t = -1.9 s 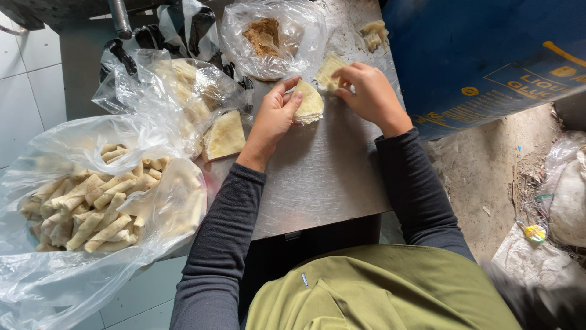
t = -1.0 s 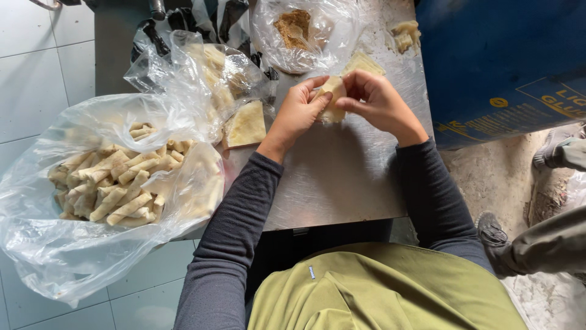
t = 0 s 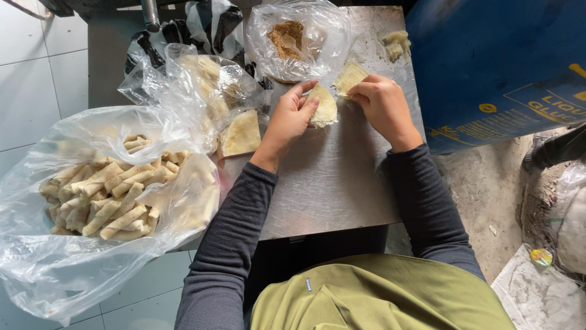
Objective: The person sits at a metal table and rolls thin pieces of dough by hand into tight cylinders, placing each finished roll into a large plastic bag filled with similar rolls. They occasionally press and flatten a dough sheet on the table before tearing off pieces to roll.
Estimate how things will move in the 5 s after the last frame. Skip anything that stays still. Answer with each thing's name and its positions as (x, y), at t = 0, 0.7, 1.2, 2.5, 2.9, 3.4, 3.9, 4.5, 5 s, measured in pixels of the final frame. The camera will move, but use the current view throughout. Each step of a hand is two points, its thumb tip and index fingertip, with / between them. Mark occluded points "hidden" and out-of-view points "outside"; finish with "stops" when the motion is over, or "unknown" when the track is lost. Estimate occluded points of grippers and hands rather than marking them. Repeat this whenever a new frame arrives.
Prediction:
thin dough wrapper: hidden (328, 100) (352, 85) hidden hidden hidden hidden hidden hidden
thin dough wrapper: hidden hidden hidden hidden hidden (329, 102) (364, 73) (353, 89) (351, 86)
left hand: (318, 99)/(319, 82) (325, 110)/(325, 89) (320, 106)/(320, 88) (322, 106)/(321, 87) (325, 109)/(321, 87) (325, 132)/(323, 84) (322, 109)/(321, 86) stops
right hand: (352, 97)/(350, 93) (335, 108)/(335, 102) (365, 88)/(362, 86) (356, 108)/(352, 102) (341, 110)/(344, 94) (335, 126)/(331, 110) (378, 66)/(377, 62) (357, 112)/(355, 105) (345, 112)/(350, 101)

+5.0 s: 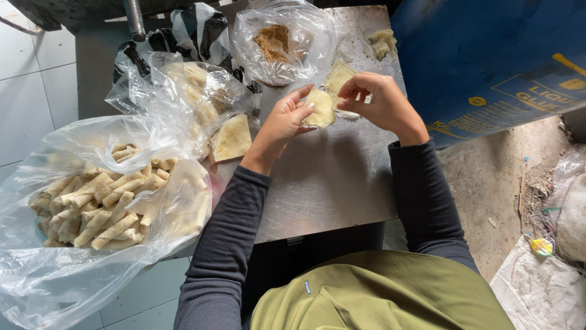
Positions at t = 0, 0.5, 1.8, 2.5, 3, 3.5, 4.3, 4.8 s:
thin dough wrapper: hidden (330, 91) (343, 95) (346, 96) (342, 97) (342, 96) (348, 101) (351, 103)
thin dough wrapper: hidden hidden hidden hidden hidden hidden (328, 104) (365, 73)
left hand: (313, 107)/(314, 87) (317, 127)/(320, 89) (310, 102)/(312, 85) (311, 103)/(311, 84) (312, 104)/(311, 85) (310, 105)/(311, 87) (323, 125)/(319, 90) (315, 120)/(316, 90)
right hand: (336, 110)/(340, 100) (335, 94)/(333, 94) (348, 107)/(344, 103) (355, 127)/(355, 112) (354, 119)/(353, 114) (353, 118)/(351, 114) (326, 127)/(329, 111) (372, 66)/(370, 62)

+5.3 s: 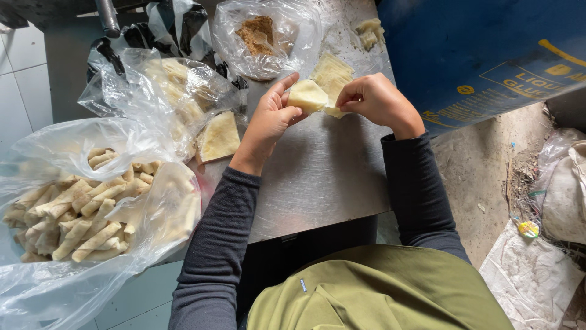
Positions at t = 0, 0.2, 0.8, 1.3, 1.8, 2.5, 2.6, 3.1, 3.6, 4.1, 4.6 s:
thin dough wrapper: hidden hidden hidden (311, 98) (331, 83) (338, 101) (336, 101) (329, 101) hidden hidden hidden
thin dough wrapper: hidden hidden hidden hidden hidden hidden hidden hidden (314, 107) (338, 110) (332, 108)
left hand: (300, 110)/(297, 75) (300, 111)/(298, 75) (314, 118)/(302, 81) (316, 111)/(310, 84) (308, 108)/(304, 81) (301, 103)/(295, 77) (302, 103)/(296, 77) (302, 103)/(296, 77) (313, 109)/(306, 87) (299, 104)/(296, 80) (299, 104)/(296, 77)
right hand: (343, 109)/(338, 102) (341, 111)/(336, 103) (317, 107)/(320, 101) (322, 106)/(319, 104) (348, 75)/(347, 70) (348, 103)/(349, 99) (344, 113)/(344, 106) (340, 125)/(339, 119) (319, 123)/(326, 106) (346, 104)/(346, 100) (342, 128)/(343, 120)

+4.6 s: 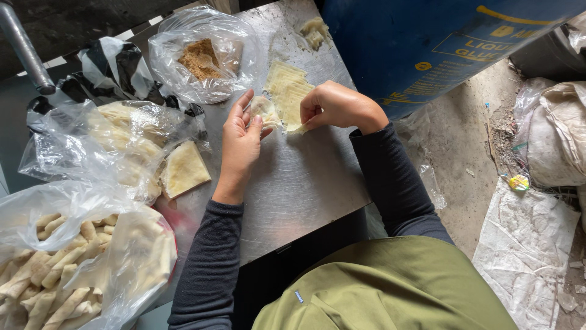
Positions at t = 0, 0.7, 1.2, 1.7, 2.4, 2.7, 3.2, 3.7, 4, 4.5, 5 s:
stack of thin dough wrappers: (264, 112) (298, 114) (304, 123) (306, 123) (306, 120) (311, 126) (312, 129) (311, 124) (310, 124) (318, 126) (309, 122)
left hand: (259, 115)/(251, 89) (294, 125)/(277, 91) (299, 133)/(277, 100) (302, 133)/(279, 99) (303, 132)/(280, 96) (303, 132)/(281, 95) (305, 138)/(286, 100) (307, 136)/(286, 104) (303, 131)/(286, 103) (307, 135)/(296, 110) (301, 132)/(285, 108)
right hand: (308, 129)/(307, 122) (296, 111)/(296, 103) (306, 116)/(308, 104) (306, 113)/(309, 100) (303, 108)/(309, 96) (308, 118)/(313, 100) (306, 120)/(304, 109) (304, 111)/(304, 102) (303, 110)/(297, 106) (314, 117)/(315, 107) (303, 110)/(298, 100)

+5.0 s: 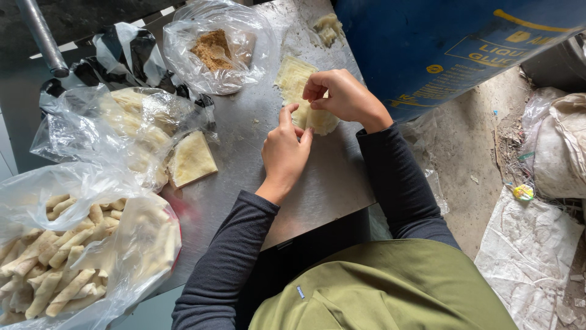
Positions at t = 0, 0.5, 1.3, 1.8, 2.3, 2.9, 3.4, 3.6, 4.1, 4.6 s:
right hand: (312, 107)/(308, 96) (314, 115)/(322, 101) (310, 101)/(311, 89) (341, 116)/(345, 107) (343, 114)/(346, 109) (341, 117)/(345, 109) (356, 54)/(334, 32) (350, 48)/(323, 18) (351, 33)/(322, 24) (372, 47)/(340, 40)

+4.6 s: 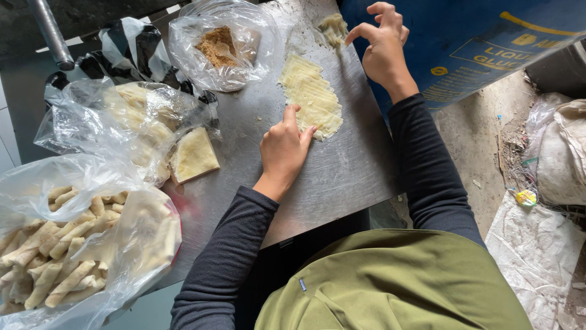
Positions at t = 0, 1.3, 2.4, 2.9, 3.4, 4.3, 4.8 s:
left hand: (317, 127)/(298, 107) (328, 120)/(284, 83) stops
right hand: (377, 47)/(344, 40) (344, 93)/(306, 105) (364, 18)/(325, 1) (345, 33)/(319, 28) (342, 79)/(300, 77) (324, 48)/(286, 57) (342, 49)/(305, 38)

